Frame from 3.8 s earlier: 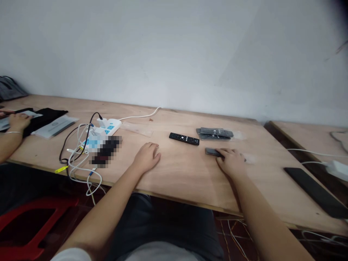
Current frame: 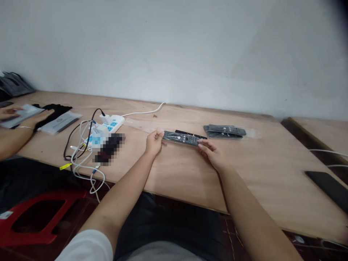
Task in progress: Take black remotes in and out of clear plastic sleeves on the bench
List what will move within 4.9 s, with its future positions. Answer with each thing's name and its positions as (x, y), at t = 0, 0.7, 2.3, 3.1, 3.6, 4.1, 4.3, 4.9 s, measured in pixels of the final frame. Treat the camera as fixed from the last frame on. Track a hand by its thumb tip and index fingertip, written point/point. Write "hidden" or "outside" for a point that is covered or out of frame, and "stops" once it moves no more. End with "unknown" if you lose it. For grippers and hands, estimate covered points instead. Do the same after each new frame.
black remote control: (181, 138) (188, 140) stops
clear plastic sleeve: (180, 138) (181, 139) (149, 122) stops
left hand: (165, 131)/(163, 137) (167, 135)/(161, 134) (142, 121)/(132, 115) (121, 149)/(112, 142) (121, 149)/(112, 142) (122, 149)/(113, 142) (121, 148)/(111, 140) (161, 150)/(160, 142)
right hand: (199, 145)/(198, 142) (204, 140)/(205, 140) stops

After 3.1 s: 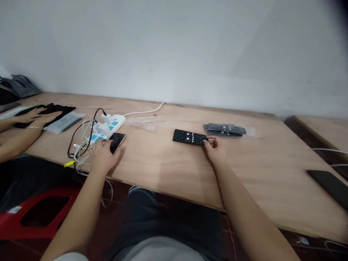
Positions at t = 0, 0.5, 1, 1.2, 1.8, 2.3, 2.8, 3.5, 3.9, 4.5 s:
left hand: (122, 147)/(114, 141) (122, 147)/(113, 141) (122, 147)/(114, 140) (122, 146)/(112, 139) (161, 149)/(159, 141) (175, 147)/(173, 138) (173, 145)/(173, 140) (172, 145)/(172, 139) (171, 147)/(171, 140) (165, 148)/(166, 143)
right hand: (203, 140)/(206, 138) (203, 140)/(206, 138) (203, 140)/(206, 138) (204, 140)/(206, 138) (203, 140)/(206, 139) (202, 140)/(206, 139) (199, 142)/(204, 139) (195, 145)/(202, 140) (195, 145)/(202, 140) (212, 139)/(213, 135)

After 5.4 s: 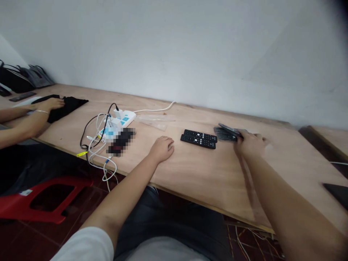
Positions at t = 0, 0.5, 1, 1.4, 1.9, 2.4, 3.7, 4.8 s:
black remote control: (234, 132) (228, 134) (205, 138) (191, 146) (190, 148) (190, 148) (192, 148) (194, 147)
clear plastic sleeve: (237, 133) (231, 135) (208, 139) (192, 146) stops
left hand: (173, 146)/(175, 143) (173, 146)/(175, 143) (177, 143)/(175, 139) (178, 142)/(175, 141) (160, 140)/(159, 138) (137, 141)/(128, 137) (173, 144)/(167, 143) (175, 142)/(168, 138)
right hand: (239, 137)/(238, 132) (230, 139)/(231, 132) (213, 145)/(210, 137) (197, 152)/(192, 146) (195, 153)/(194, 148) (194, 152)/(194, 148) (210, 147)/(215, 157) (208, 148)/(211, 148)

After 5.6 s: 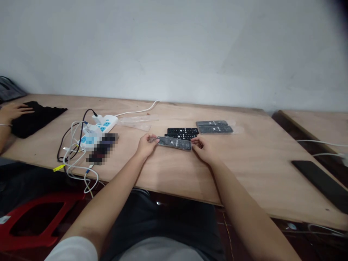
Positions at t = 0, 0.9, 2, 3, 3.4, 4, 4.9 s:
clear plastic sleeve: (173, 143) (152, 137) (134, 127) stops
left hand: (158, 139)/(155, 138) (138, 133)/(138, 131) (115, 148)/(109, 144) (115, 149)/(109, 145) (145, 150)/(143, 144) (170, 146)/(170, 139) (170, 143)/(166, 138)
right hand: (191, 144)/(191, 141) (189, 147)/(188, 142) (190, 146)/(189, 141) (190, 146)/(189, 141) (189, 146)/(189, 142) (202, 140)/(201, 136) (213, 131)/(213, 126)

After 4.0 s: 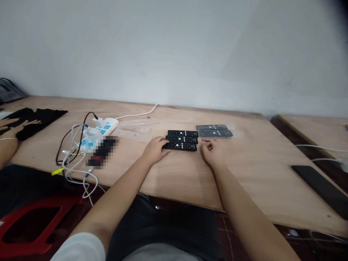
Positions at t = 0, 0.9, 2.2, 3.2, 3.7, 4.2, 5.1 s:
black remote control: (215, 133) (214, 133) (174, 143) (176, 140) (176, 141) (177, 141) (187, 137)
clear plastic sleeve: (219, 133) (217, 133) (178, 143) (179, 140) (178, 141) (178, 141) (165, 135)
left hand: (171, 150)/(170, 142) (171, 147)/(166, 141) (168, 140)/(166, 139) (161, 135)/(161, 139) (162, 136)/(161, 140) (162, 136)/(161, 139) (151, 133)/(146, 133)
right hand: (202, 144)/(201, 140) (213, 135)/(212, 130) (181, 148)/(180, 139) (197, 141)/(195, 141) (195, 143)/(191, 141) (196, 140)/(193, 140) (203, 137)/(204, 136)

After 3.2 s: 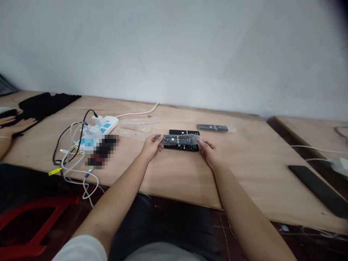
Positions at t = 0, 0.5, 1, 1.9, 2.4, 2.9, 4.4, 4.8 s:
black remote control: (179, 140) (179, 141) (180, 140) (189, 136) (186, 135) (186, 134) (184, 132) (184, 132)
clear plastic sleeve: (182, 140) (180, 141) (180, 140) (167, 135) (133, 122) (127, 127) stops
left hand: (164, 135)/(163, 139) (165, 135)/(163, 139) (165, 135)/(163, 139) (153, 132)/(148, 132) (121, 123)/(105, 116) (168, 144)/(165, 134) (158, 139)/(162, 134) (158, 139)/(162, 134)
right hand: (200, 140)/(198, 141) (198, 143)/(193, 140) (198, 140)/(195, 140) (206, 137)/(206, 135) (201, 137)/(200, 135) stops

